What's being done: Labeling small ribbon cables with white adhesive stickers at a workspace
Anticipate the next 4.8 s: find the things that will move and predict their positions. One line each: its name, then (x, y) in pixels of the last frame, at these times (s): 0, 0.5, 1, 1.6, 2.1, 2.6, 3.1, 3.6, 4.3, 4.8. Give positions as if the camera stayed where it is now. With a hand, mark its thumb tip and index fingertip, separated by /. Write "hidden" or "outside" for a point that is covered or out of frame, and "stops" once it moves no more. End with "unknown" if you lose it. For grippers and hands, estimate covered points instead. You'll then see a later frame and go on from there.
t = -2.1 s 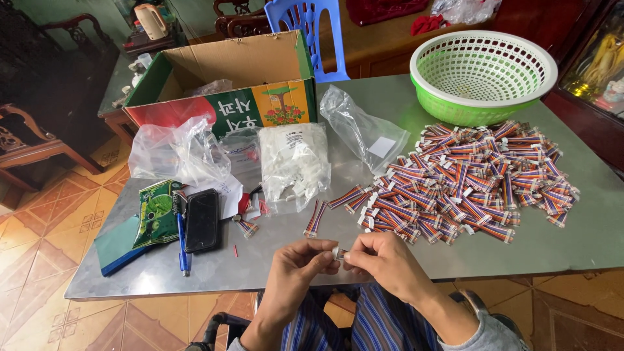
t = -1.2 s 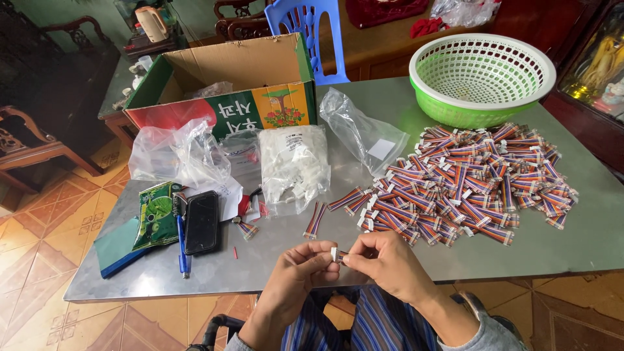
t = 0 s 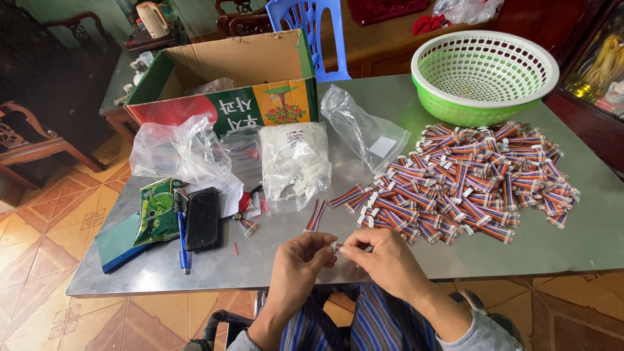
striped ribbon cable: (344, 251) (341, 250) (339, 249) (337, 250) (332, 248) (336, 247) (338, 247) (355, 240) hidden hidden
striped ribbon cable: (316, 216) (316, 216) (316, 216) (316, 216) (316, 216) (316, 216) (316, 216) (320, 218) (342, 227) (344, 241)
small white connector: (335, 248) (332, 247) (329, 246) hidden hidden hidden hidden (343, 234) hidden hidden
left hand: (331, 248)/(336, 243) (329, 247)/(334, 242) (324, 240)/(332, 247) (329, 244)/(334, 254) (323, 241)/(325, 257) (327, 243)/(331, 255) (329, 243)/(330, 254) (304, 239)/(314, 224) (337, 247)/(321, 232) (343, 262)/(331, 245)
right hand: (342, 248)/(347, 263) (339, 252)/(343, 262) (336, 252)/(343, 263) (334, 247)/(335, 258) (328, 251)/(333, 259) (329, 251)/(333, 263) (334, 250)/(341, 263) (345, 241)/(347, 252) (353, 234)/(352, 229) (337, 254)/(340, 261)

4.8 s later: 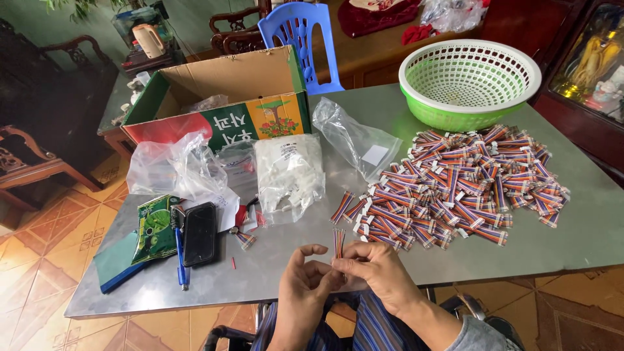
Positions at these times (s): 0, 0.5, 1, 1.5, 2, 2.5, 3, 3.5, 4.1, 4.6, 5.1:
striped ribbon cable: (338, 250) (337, 248) (340, 251) (342, 267) (339, 283) (333, 260) (335, 250) (341, 246) (334, 256) (337, 259) (340, 265)
small white connector: hidden hidden hidden hidden hidden hidden hidden (307, 231) (326, 251) (329, 256) (331, 261)
left hand: (339, 271)/(326, 254) (334, 267)/(322, 244) (335, 273)/(325, 241) (338, 286)/(329, 247) (335, 263)/(333, 267) (327, 253)/(327, 263) (297, 213)/(291, 203) (308, 235)/(307, 231) (322, 251)/(326, 244) (324, 254)/(331, 249) (328, 264)/(333, 253)
right hand: (333, 262)/(336, 270) (332, 262)/(326, 265) (332, 259)/(338, 268) (337, 256)/(343, 260) (327, 271)/(336, 282) (329, 259)/(340, 274) (336, 252)/(335, 261) (338, 246)/(344, 259) (339, 256)/(338, 265) (340, 259)/(343, 271) (339, 264)/(346, 278)

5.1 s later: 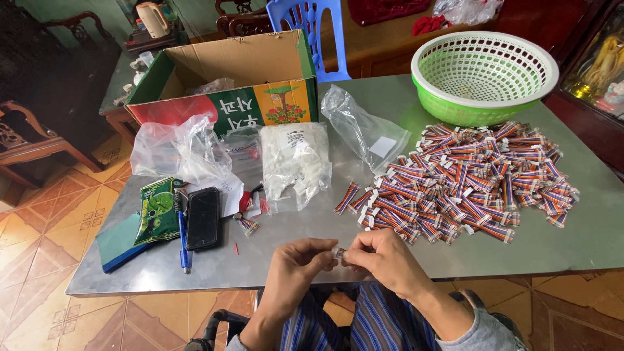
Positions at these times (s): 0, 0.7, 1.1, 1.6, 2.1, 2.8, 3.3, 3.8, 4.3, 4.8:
striped ribbon cable: (345, 255) (346, 255) (345, 255) (341, 251) (336, 250) (335, 249) (337, 246) (366, 225) (380, 216) hidden
striped ribbon cable: (347, 198) (347, 198) (347, 198) (347, 198) (347, 198) (347, 198) (347, 198) (347, 198) (334, 195) (340, 240)
small white connector: (335, 252) (337, 251) (336, 252) (333, 247) hidden hidden hidden (359, 218) (370, 209) hidden
left hand: (333, 254)/(338, 244) (333, 251)/(339, 245) (331, 252)/(338, 246) (327, 246)/(333, 237) (325, 243)/(331, 254) (326, 242)/(329, 258) (329, 241)/(332, 256) (340, 218)/(339, 219) (319, 212)/(318, 217) (311, 246)/(323, 236)
right hand: (344, 254)/(350, 269) (341, 257)/(352, 268) (341, 257)/(348, 266) (338, 251)/(341, 259) (333, 253)/(337, 258) (331, 256)/(337, 261) (333, 250)/(337, 262) (361, 226)/(363, 237) (374, 217)/(376, 233) (349, 242)/(350, 245)

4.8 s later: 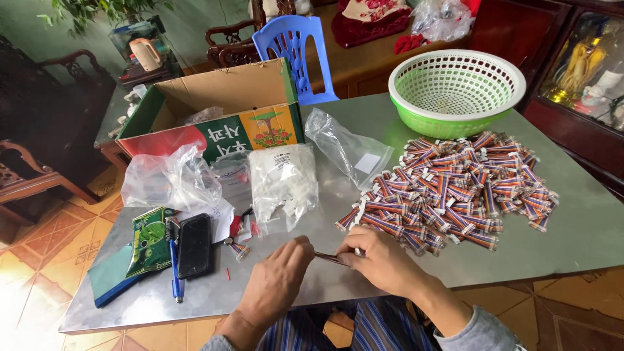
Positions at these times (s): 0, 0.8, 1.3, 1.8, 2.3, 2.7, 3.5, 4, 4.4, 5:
striped ribbon cable: (328, 257) (319, 264) (328, 279) (330, 290) (338, 291) (324, 264) (329, 258) stops
left hand: (300, 265)/(310, 254) (324, 283)/(327, 287) (334, 302)/(335, 306) (324, 269)/(322, 273) (326, 265)/(324, 270) (317, 258)/(316, 266) (278, 232)/(281, 235) (293, 216)/(292, 219) (286, 217)/(292, 218) (277, 235)/(284, 234)
right hand: (336, 258)/(338, 262) (316, 281)/(316, 282) (321, 276)/(325, 282) (319, 283)/(325, 290) (323, 282)/(340, 287) (321, 266)/(327, 278) (330, 260)/(332, 268) stops

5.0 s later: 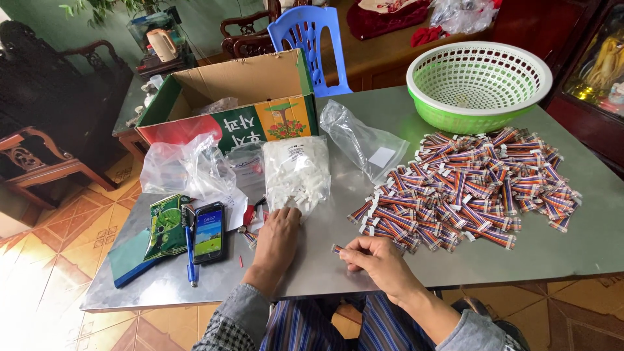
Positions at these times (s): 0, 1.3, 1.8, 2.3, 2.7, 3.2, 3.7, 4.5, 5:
left hand: (289, 226)/(295, 225) (326, 251)/(332, 244) (327, 253)/(332, 246) (329, 255)/(335, 252) stops
right hand: (342, 253)/(343, 261) (342, 256)/(342, 265) (344, 257)/(343, 266) (342, 258)/(348, 272) (342, 259)/(352, 273) (344, 261)/(350, 275) (342, 258)/(346, 268) (340, 264)/(349, 273) (338, 263)/(341, 275)

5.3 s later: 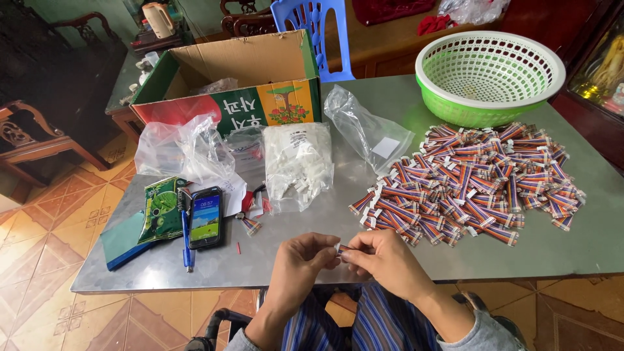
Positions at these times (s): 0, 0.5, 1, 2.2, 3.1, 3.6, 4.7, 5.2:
striped ribbon cable: (363, 202) (363, 202) (363, 202) (363, 202) (339, 211) (365, 236) (349, 261) (348, 275)
left hand: (334, 250)/(340, 244) (329, 242)/(334, 254) (329, 240)/(331, 257) (330, 235)/(333, 250) (327, 222)/(333, 205) (368, 259)/(351, 249) (343, 271)/(343, 269) (339, 255)/(338, 262)
right hand: (343, 253)/(349, 265) (337, 251)/(337, 260) (336, 248)/(340, 260) (337, 246)/(353, 266) (380, 219)/(380, 201) (358, 232)/(374, 248) (339, 250)/(347, 262) (336, 262)/(354, 273)

